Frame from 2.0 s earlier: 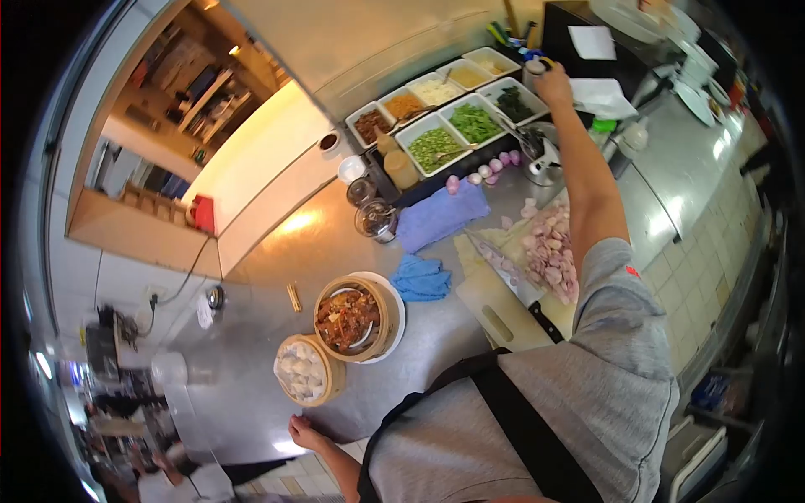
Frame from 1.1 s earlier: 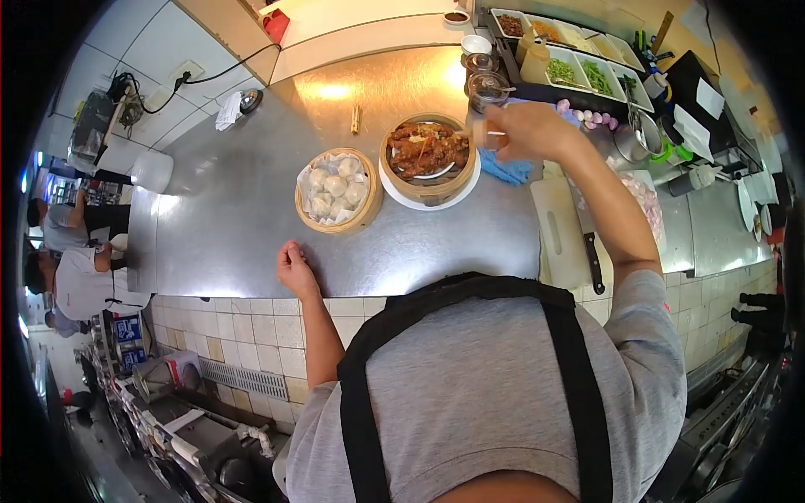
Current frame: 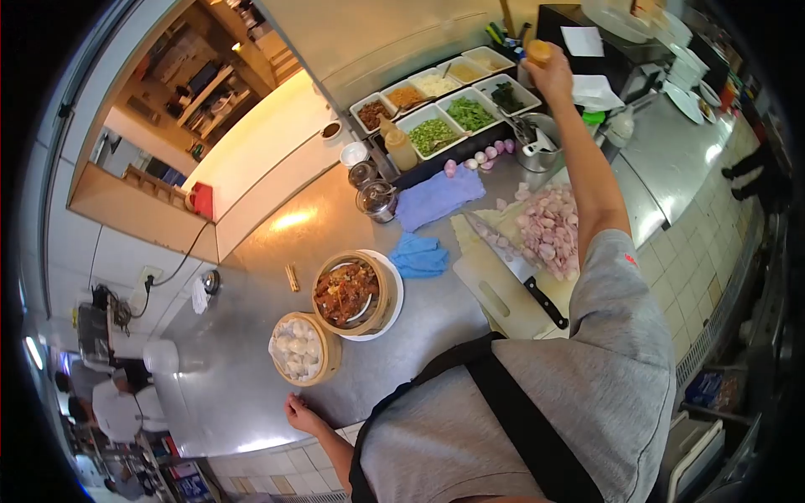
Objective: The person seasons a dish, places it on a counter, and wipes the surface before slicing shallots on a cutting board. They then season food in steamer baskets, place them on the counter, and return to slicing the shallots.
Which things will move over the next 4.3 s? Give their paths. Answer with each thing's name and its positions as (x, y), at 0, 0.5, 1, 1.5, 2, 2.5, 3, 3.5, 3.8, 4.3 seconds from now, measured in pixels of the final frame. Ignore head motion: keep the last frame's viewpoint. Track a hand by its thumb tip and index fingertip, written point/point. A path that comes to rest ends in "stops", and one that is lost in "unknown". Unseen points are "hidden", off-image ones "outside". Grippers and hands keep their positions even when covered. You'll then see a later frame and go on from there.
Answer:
orange-capped sauce squeeze bottle: (540, 65) (542, 84) stops
clear condiment jar lid: (376, 197) (376, 197) (376, 197) (374, 192) (252, 229) (227, 324) (235, 322) (243, 314) (238, 320) (238, 325)
small metal spoon: (392, 192) (392, 192) (386, 197) (384, 193) (383, 194) (370, 230) (342, 293) (354, 282) (369, 197) (374, 200)
left hand: (289, 396)/(293, 393) (284, 400)/(285, 396) (302, 266)/(305, 259) (368, 189)/(367, 185) (239, 240)/(245, 228) (219, 334)/(222, 324) (227, 333)/(230, 323) (235, 325)/(236, 315) (231, 331)/(232, 321) (230, 334)/(231, 326)
right hand: (523, 59)/(545, 44) (467, 81)/(468, 68) (389, 200)/(391, 194) (387, 194)/(389, 191) (385, 189)/(387, 194) (369, 224)/(369, 227) (356, 305)/(347, 299) (363, 283)/(359, 280) (379, 198)/(382, 198) (376, 195)/(379, 193)

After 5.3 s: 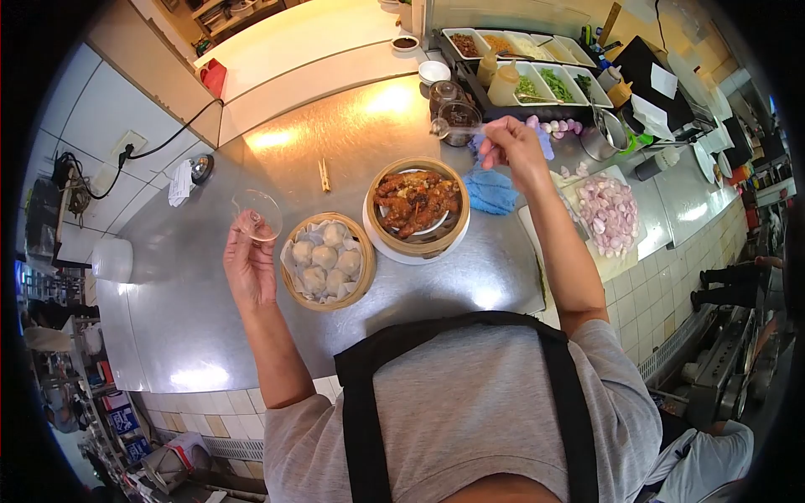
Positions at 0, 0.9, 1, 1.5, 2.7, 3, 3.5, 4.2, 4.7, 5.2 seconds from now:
clear condiment jar lid: (257, 215) (258, 214) (261, 211) (335, 148) (458, 116) stops
small metal spoon: (458, 128) (437, 201) (437, 201) (478, 119) (486, 121) stops
bamboo steamer of dumplings: (327, 260) (327, 260) (327, 260) (327, 260) (327, 260) (327, 260) (322, 269) (321, 261) (423, 194) (432, 196)
left hand: (244, 228)/(248, 211) (247, 226)/(252, 213) (249, 222)/(255, 208) (334, 140)/(337, 131) (453, 115)/(452, 107) (340, 146)/(336, 136) (278, 261)/(283, 256) (268, 266)/(266, 247) (350, 182)/(348, 168) (371, 188)/(367, 176)
right hand: (488, 129)/(485, 131) (462, 223)/(461, 212) (463, 222)/(462, 212) (494, 131)/(495, 129) (491, 205)/(496, 180) (492, 204)/(497, 179) (487, 204)/(490, 180) (493, 207)/(498, 183) stops

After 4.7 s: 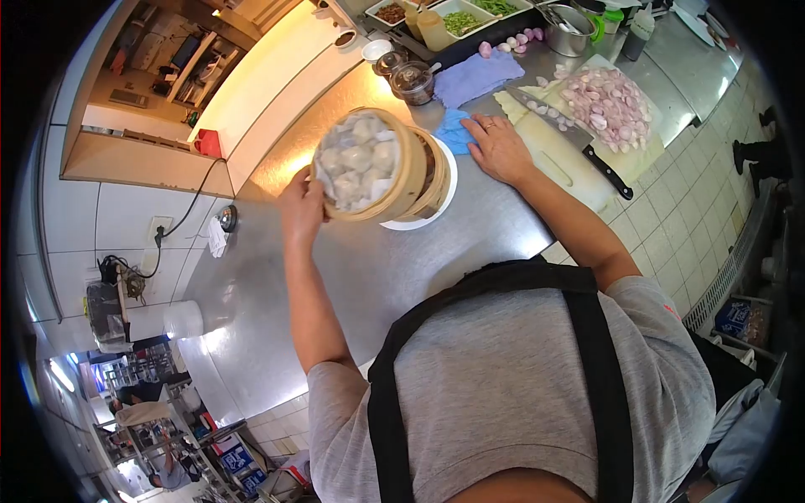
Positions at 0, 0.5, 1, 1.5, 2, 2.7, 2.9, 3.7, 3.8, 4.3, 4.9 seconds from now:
bamboo steamer of dumplings: (364, 163) (383, 161) (382, 171) (381, 171) (381, 171) (381, 171) (381, 171) (307, 163) (293, 157) (266, 123) (264, 122)
bamboo steamer of braised meat: (430, 174) (430, 174) (430, 174) (430, 174) (430, 174) (430, 174) (430, 174) (346, 189) (331, 182) (297, 142) (296, 139)
round white plate: (430, 211) (430, 211) (430, 211) (430, 211) (430, 211) (430, 211) (430, 211) (358, 199) (343, 191) (310, 152) (307, 147)
wooden clothespin: (321, 182) (321, 182) (321, 182) (321, 182) (316, 190) (402, 218) (447, 235) (318, 183) (318, 183) (318, 183) (330, 155)
left hand: (318, 181)/(318, 169) (337, 178)/(336, 168) (335, 188)/(331, 179) (325, 200)/(309, 199) (320, 193)/(313, 191) (442, 274)/(441, 262) (424, 262)/(421, 254) (326, 217)/(318, 213) (317, 209)/(310, 208) (295, 156)/(285, 159) (295, 163)/(293, 161)
right hand: (473, 144)/(469, 121) (471, 144)/(466, 121) (471, 144)/(464, 120) (466, 145)/(457, 122) (468, 146)/(457, 123) (450, 260)/(441, 257) (477, 213)/(471, 209) (376, 167)/(380, 160) (372, 161)/(381, 147) (411, 170)/(408, 155) (371, 141)/(370, 134)

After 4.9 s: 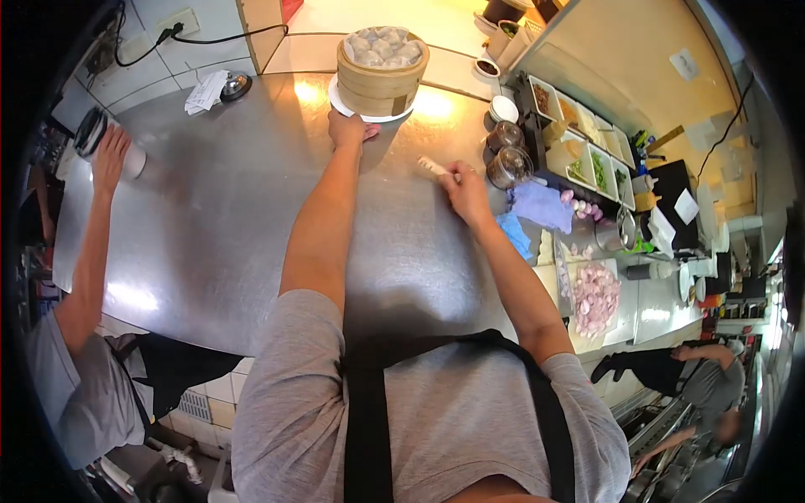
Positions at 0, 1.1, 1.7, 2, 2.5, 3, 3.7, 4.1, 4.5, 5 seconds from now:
bamboo steamer of dumplings: (382, 54) (392, 32) (402, 30) stops
bamboo steamer of braised meat: (376, 93) (384, 69) (394, 61) stops
round white plate: (371, 108) (380, 82) (389, 76) stops
wooden clothespin: (434, 167) (444, 74) stops
white paper order ticket: hidden hidden hidden hidden hidden (371, 179) (216, 61) (189, 67) (208, 96) (208, 96)
left hand: (357, 114)/(355, 108) (376, 93)/(364, 82) (382, 176)/(386, 176) (379, 196)/(382, 196) (384, 194)/(385, 197) (366, 175)/(349, 158) (239, 73)/(228, 69) (200, 74)/(196, 65) (210, 95)/(194, 94) (257, 237)/(250, 221)
right hand: (443, 175)/(447, 168) (437, 107)/(449, 102) (493, 65)/(493, 59) unknown

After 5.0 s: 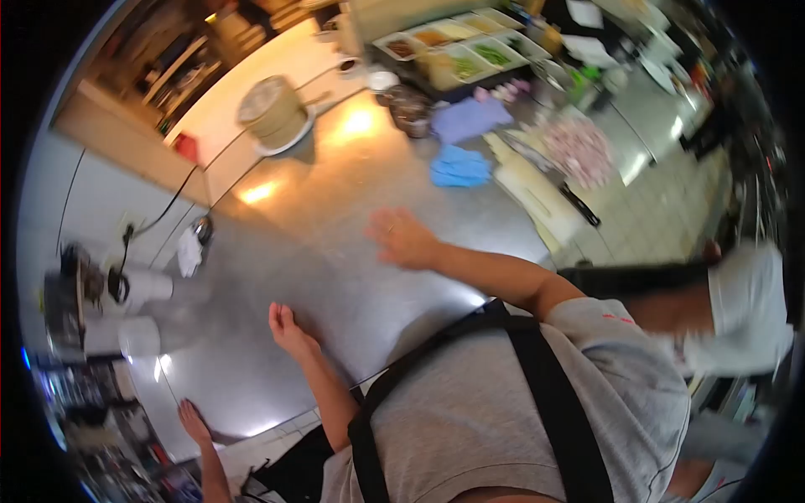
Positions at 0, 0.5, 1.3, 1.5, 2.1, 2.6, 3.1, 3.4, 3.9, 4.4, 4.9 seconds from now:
black-handled kitchen knife: (556, 184) (553, 174) (557, 187) (562, 190) (568, 178) (575, 196) (577, 197) (573, 193) (566, 194) stops
peeled purple shallot: hidden hidden hidden hidden (544, 121) (562, 175) stops
left hand: (284, 308)/(274, 301) (418, 242)/(410, 234) (526, 83)/(528, 78) (525, 89)/(525, 84) (546, 127)/(546, 115) (559, 181)/(560, 171) stops
right hand: (382, 257)/(370, 233) (581, 187)/(578, 180) (589, 207)/(579, 200) (596, 203)/(588, 195) (604, 201)/(598, 190) (611, 221)/(615, 217) (616, 222)/(619, 218) (613, 218)/(617, 214) (604, 220)/(609, 215) (602, 215)/(606, 211) (604, 214)/(609, 209)

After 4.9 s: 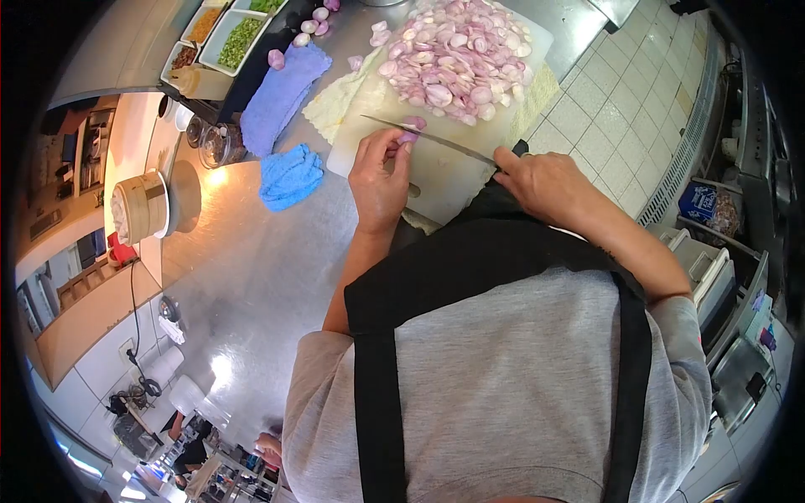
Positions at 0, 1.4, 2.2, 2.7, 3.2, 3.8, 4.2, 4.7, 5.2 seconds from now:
black-handled kitchen knife: (439, 140) (435, 145) (447, 143) (449, 146) (457, 134) (454, 144) (445, 143) stops
right hand: (501, 177)/(511, 163) (491, 180)/(500, 167) (509, 180)/(520, 167) (512, 185)/(520, 171) (513, 171)/(523, 159) (519, 185)/(532, 173) (515, 184)/(527, 172) (519, 188)/(529, 179) (510, 185)/(521, 176)

